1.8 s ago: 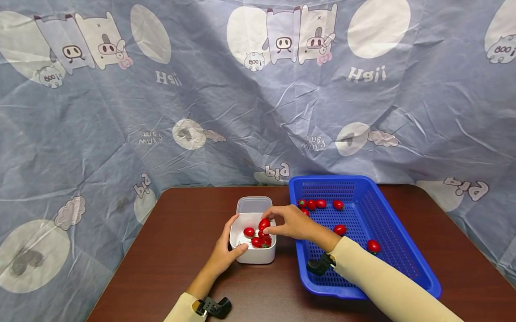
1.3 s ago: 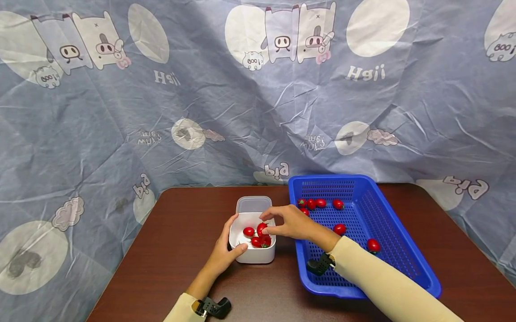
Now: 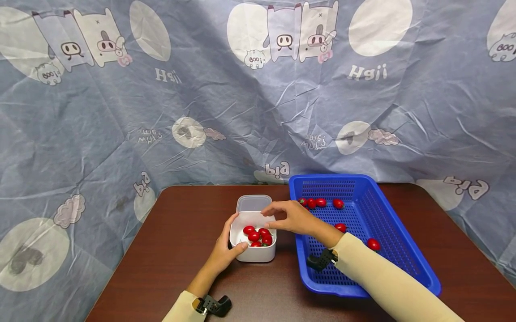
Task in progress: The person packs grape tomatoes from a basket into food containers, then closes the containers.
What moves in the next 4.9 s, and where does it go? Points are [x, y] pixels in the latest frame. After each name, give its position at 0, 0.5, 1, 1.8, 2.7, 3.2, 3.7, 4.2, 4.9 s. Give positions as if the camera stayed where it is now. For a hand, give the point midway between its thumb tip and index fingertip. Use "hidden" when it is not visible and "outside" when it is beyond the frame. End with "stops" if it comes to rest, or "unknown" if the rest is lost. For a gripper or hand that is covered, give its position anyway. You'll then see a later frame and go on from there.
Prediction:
right hand: [270, 221] [279, 213] [298, 211] [320, 222] [333, 230] [335, 238] [336, 241] [336, 240] [331, 232]

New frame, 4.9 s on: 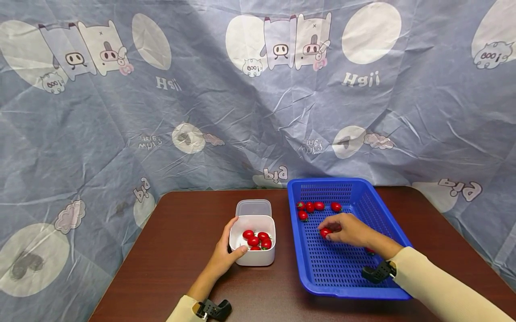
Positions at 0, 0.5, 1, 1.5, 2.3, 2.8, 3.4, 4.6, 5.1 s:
red grape tomato: [326, 233] [322, 224] [315, 214] [296, 212] [275, 217] [269, 221] [266, 223] [268, 243] [268, 243]
right hand: [328, 234] [326, 226] [319, 215] [300, 213] [278, 218] [273, 222] [271, 223] stops

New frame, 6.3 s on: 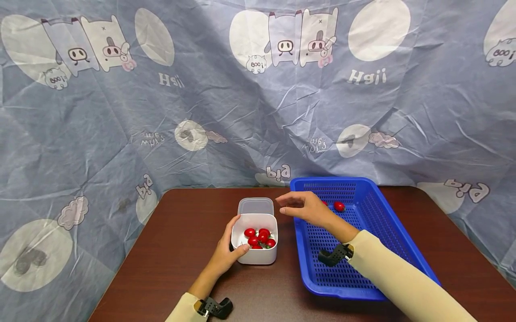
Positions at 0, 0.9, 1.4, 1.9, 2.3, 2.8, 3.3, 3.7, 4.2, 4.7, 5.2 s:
red grape tomato: [312, 206] [312, 206] [312, 206] [312, 206] [312, 206] [311, 207] [311, 208] [311, 207] [312, 202] [310, 196] [300, 190]
right hand: [285, 206] [306, 191] [316, 195] [317, 200] [316, 205] [316, 209] [316, 210] [316, 209] [317, 203] [314, 197] [304, 192]

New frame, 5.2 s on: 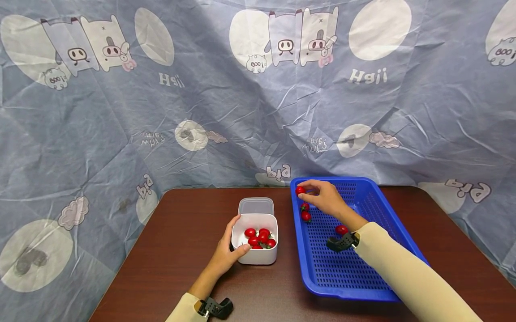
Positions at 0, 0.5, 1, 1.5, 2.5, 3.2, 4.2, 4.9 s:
red grape tomato: [301, 191] [280, 198] [268, 208] [267, 215] [260, 240] stops
right hand: [305, 192] [284, 200] [273, 209] [273, 216] [271, 224] [271, 222] [276, 210] [295, 200]

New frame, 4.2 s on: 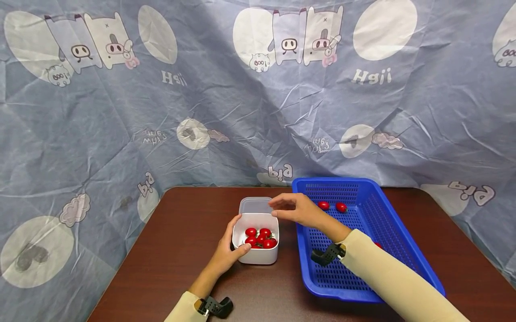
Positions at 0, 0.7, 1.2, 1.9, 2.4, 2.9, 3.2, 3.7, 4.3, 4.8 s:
red grape tomato: hidden [308, 217] [308, 217] [308, 217] [307, 217] [308, 219] [309, 220] [310, 220] [310, 209] [312, 200]
right hand: [278, 210] [296, 200] [306, 199] [312, 209] [312, 215] [312, 220] [312, 222] [313, 221] [314, 210] [315, 201]

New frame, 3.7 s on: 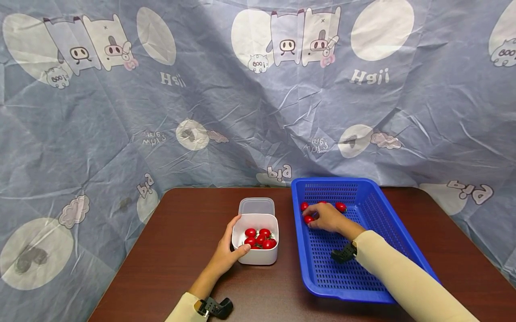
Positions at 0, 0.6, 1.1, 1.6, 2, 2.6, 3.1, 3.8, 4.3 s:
red grape tomato: [310, 220] [309, 209] [311, 200] [306, 197] [298, 198] [285, 206] [277, 214] [269, 221] [267, 225]
right hand: [312, 221] [313, 210] [314, 201] [309, 197] [300, 199] [288, 209] [281, 215] [273, 223] [272, 227]

